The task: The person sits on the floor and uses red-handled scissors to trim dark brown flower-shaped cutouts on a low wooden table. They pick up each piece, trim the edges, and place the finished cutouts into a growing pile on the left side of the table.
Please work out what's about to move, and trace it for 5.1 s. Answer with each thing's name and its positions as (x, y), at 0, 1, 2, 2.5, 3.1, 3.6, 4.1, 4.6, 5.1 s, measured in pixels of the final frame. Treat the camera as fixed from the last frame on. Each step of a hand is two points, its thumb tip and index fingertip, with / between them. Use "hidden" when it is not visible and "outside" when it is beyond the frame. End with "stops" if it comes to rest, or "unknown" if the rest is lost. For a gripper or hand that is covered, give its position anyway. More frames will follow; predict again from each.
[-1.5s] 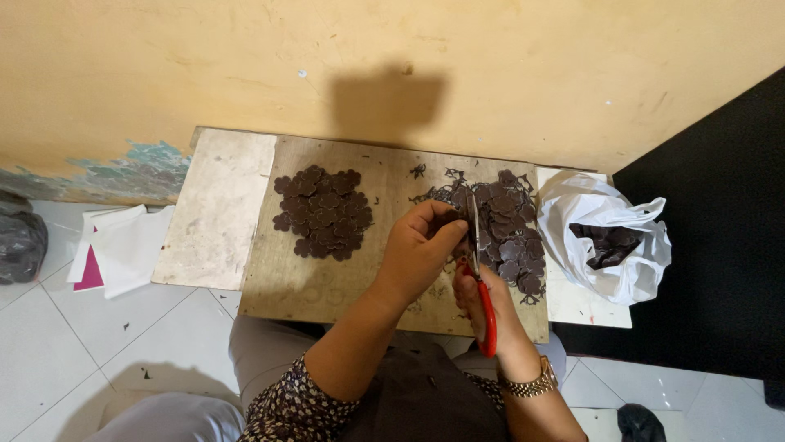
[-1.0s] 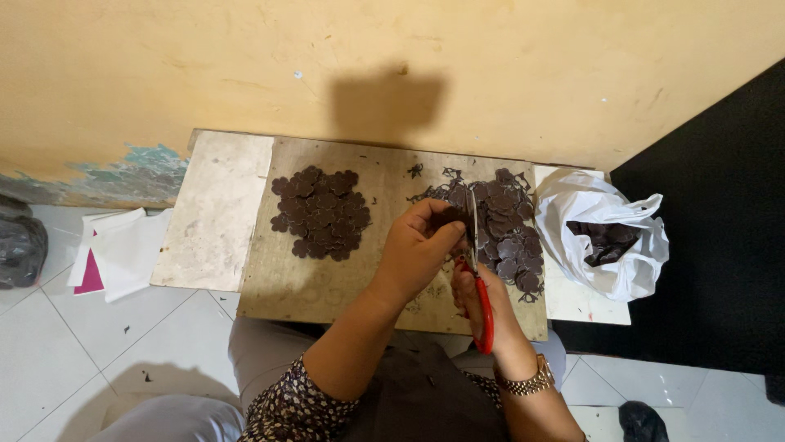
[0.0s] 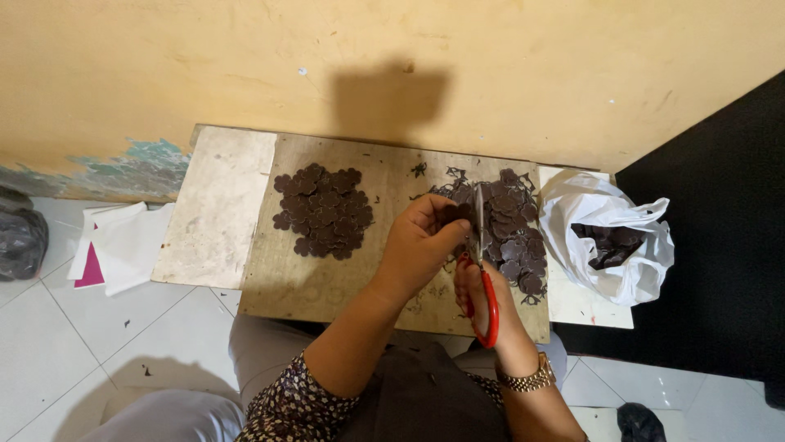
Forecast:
red-handled scissors: (481, 266) (490, 279) (506, 265) (502, 268) (506, 270) (504, 272) (502, 276) stops
dark brown flower cutout: (456, 216) (480, 227) (500, 197) (491, 203) (500, 208) (495, 209) (487, 211) stops
left hand: (464, 225)/(460, 215) (481, 238)/(476, 218) (495, 213)/(505, 178) (488, 221)/(495, 180) (499, 227)/(510, 190) (492, 229)/(506, 193) (485, 229)/(497, 189) (483, 235)/(494, 197) (484, 225)/(493, 192)
right hand: (473, 263)/(463, 285) (470, 281)/(458, 290) (494, 280)/(470, 257) (488, 285)/(471, 268) (494, 286)/(477, 273) (500, 289)/(475, 278) (494, 289)/(475, 286) (487, 292)/(480, 287) (487, 293)/(477, 290)

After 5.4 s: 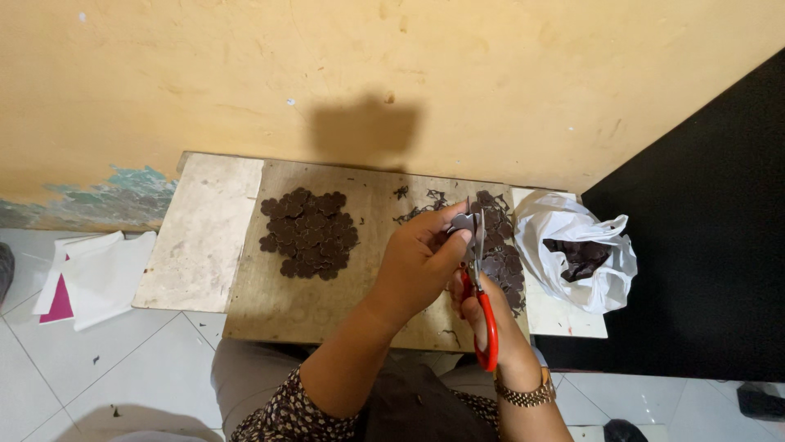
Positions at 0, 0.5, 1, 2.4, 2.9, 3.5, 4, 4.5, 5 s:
dark brown flower cutout: (461, 225) (464, 224) (465, 231) (455, 232) (451, 231) (457, 231) (460, 233) (462, 236) (468, 245)
left hand: (465, 236)/(468, 207) (465, 237)/(467, 204) (467, 240)/(463, 236) (459, 243)/(455, 236) (453, 241)/(452, 235) (457, 238)/(454, 234) (459, 240)/(455, 237) (459, 247)/(454, 247) (469, 256)/(464, 259)
right hand: (471, 303)/(456, 296) (473, 302)/(459, 295) (469, 300)/(454, 295) (445, 298)/(445, 293) (439, 293)/(442, 294) (453, 299)/(449, 295) (475, 302)/(450, 293) (474, 310)/(441, 293) (485, 315)/(450, 296)

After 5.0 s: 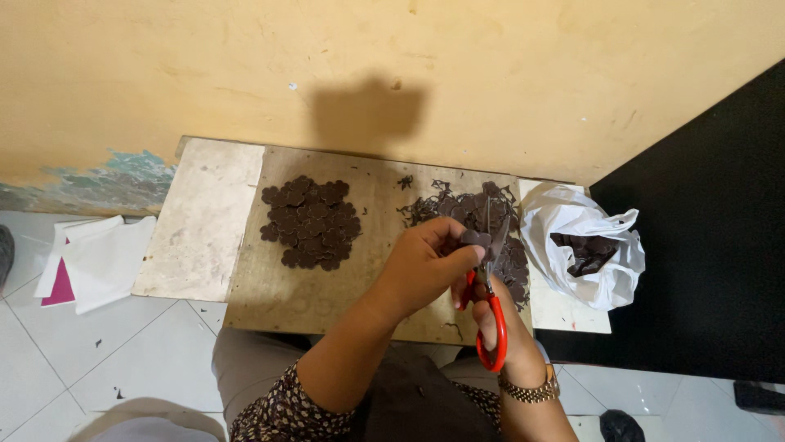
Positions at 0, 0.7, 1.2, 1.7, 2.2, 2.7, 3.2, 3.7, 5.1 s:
red-handled scissors: (487, 280) (484, 280) (486, 281) (486, 279) (484, 277) (483, 270) (471, 283) (479, 280) (470, 263)
dark brown flower cutout: (476, 241) (474, 236) (482, 246) (481, 241) (470, 236) (446, 236) (326, 253) hidden hidden
left hand: (477, 252)/(471, 254) (474, 247)/(471, 246) (478, 253)/(469, 258) (478, 249)/(470, 253) (468, 243)/(462, 245) (449, 245)/(454, 230) (346, 246)/(332, 235) (404, 298)/(374, 248) (436, 250)/(418, 227)
right hand: (492, 314)/(455, 292) (486, 311)/(456, 294) (485, 305)/(460, 298) (485, 295)/(463, 296) (478, 285)/(461, 296) (465, 273)/(457, 287) (445, 287)/(452, 296) (449, 283)/(452, 292) (440, 262)/(450, 266)

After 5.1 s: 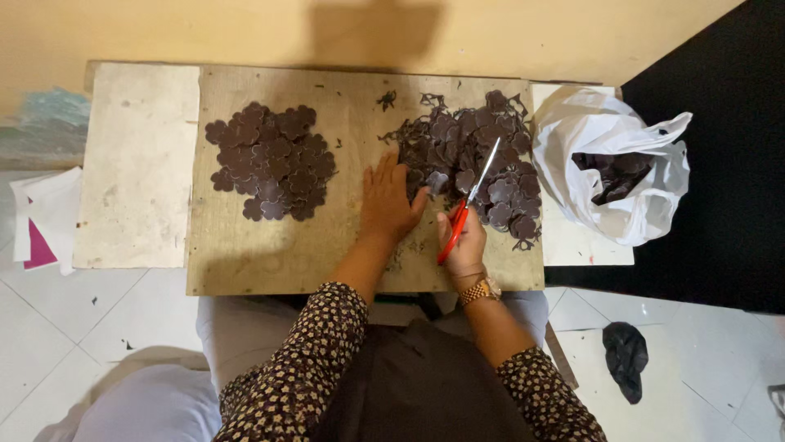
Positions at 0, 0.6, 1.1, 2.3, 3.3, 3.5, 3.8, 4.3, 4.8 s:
red-handled scissors: (471, 199) (471, 197) (473, 198) (474, 195) (490, 211) stops
dark brown flower cutout: hidden hidden hidden hidden hidden hidden hidden (445, 176) (499, 173)
left hand: (429, 186)/(407, 158) (424, 183)/(407, 149) (441, 194)/(415, 161) (331, 154)/(309, 118) (458, 193)/(452, 166) (473, 182)/(466, 158) (476, 183)/(459, 159) (462, 168)/(456, 161) (480, 187)/(480, 160)
right hand: (434, 200)/(447, 205) (435, 202)/(447, 208) (436, 203)/(449, 208) (440, 204)/(452, 208) (457, 201)/(459, 205) (453, 201)/(455, 207) (453, 200)/(456, 204) (449, 198)/(451, 206) (449, 194)/(448, 191)

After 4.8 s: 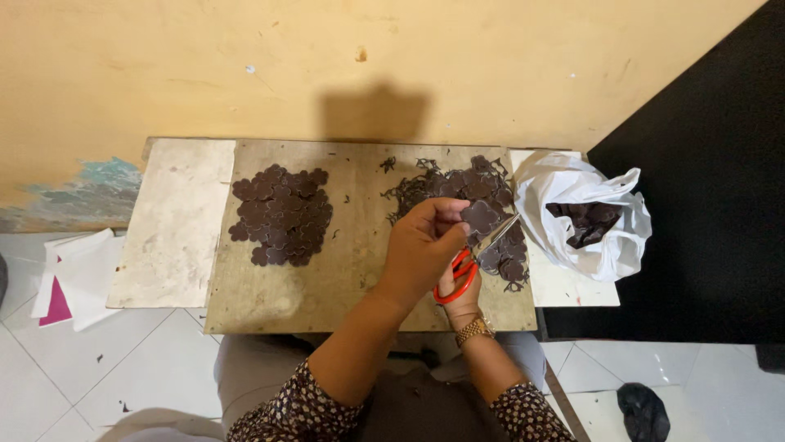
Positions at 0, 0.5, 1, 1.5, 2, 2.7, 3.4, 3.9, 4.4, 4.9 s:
red-handled scissors: (477, 254) (495, 230) (498, 227) (479, 255) (490, 258) (468, 278) (475, 280) (470, 282) stops
dark brown flower cutout: (480, 216) (456, 252) (459, 260) (442, 248) (468, 224) (463, 220) (468, 224) (463, 225) stops
left hand: (465, 228)/(464, 205) (453, 231)/(472, 246) (458, 237)/(519, 239) (440, 225)/(448, 233) (452, 226)/(454, 219) (453, 230)/(443, 226) (459, 234)/(449, 232) stops
right hand: (442, 239)/(442, 237) (453, 240)/(440, 228) (447, 244)/(441, 232) (448, 244)/(447, 230) (471, 275)/(463, 264) (463, 319)/(429, 280) (478, 327)/(437, 287) (476, 321)/(442, 300) (471, 313)/(445, 306) (466, 318)/(442, 299)

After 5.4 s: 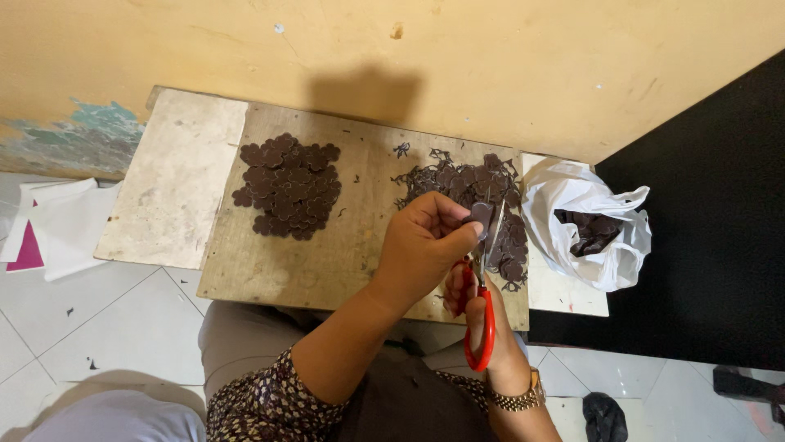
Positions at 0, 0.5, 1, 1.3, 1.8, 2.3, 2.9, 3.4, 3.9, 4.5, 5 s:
dark brown flower cutout: (480, 219) (483, 223) (479, 228) (485, 234) (479, 233) (478, 233) (487, 241) (487, 236) (479, 232) (472, 226) (466, 223)
left hand: (476, 228)/(465, 221) (477, 230)/(465, 228) (477, 229)/(473, 220) (483, 244)/(475, 241) (478, 242)/(473, 238) (477, 239)/(473, 237) (485, 250)/(476, 252) (486, 247)/(477, 248) (476, 240)/(471, 238) (468, 232)/(464, 230) (467, 227)/(464, 226)
right hand: (485, 303)/(454, 291) (493, 311)/(447, 284) (494, 314)/(451, 292) (501, 319)/(454, 282) (497, 312)/(450, 289) (493, 309)/(451, 283) (496, 310)/(454, 283) (489, 294)/(463, 293) (490, 292)/(459, 296) (477, 289)/(459, 298) (470, 286)/(458, 302)

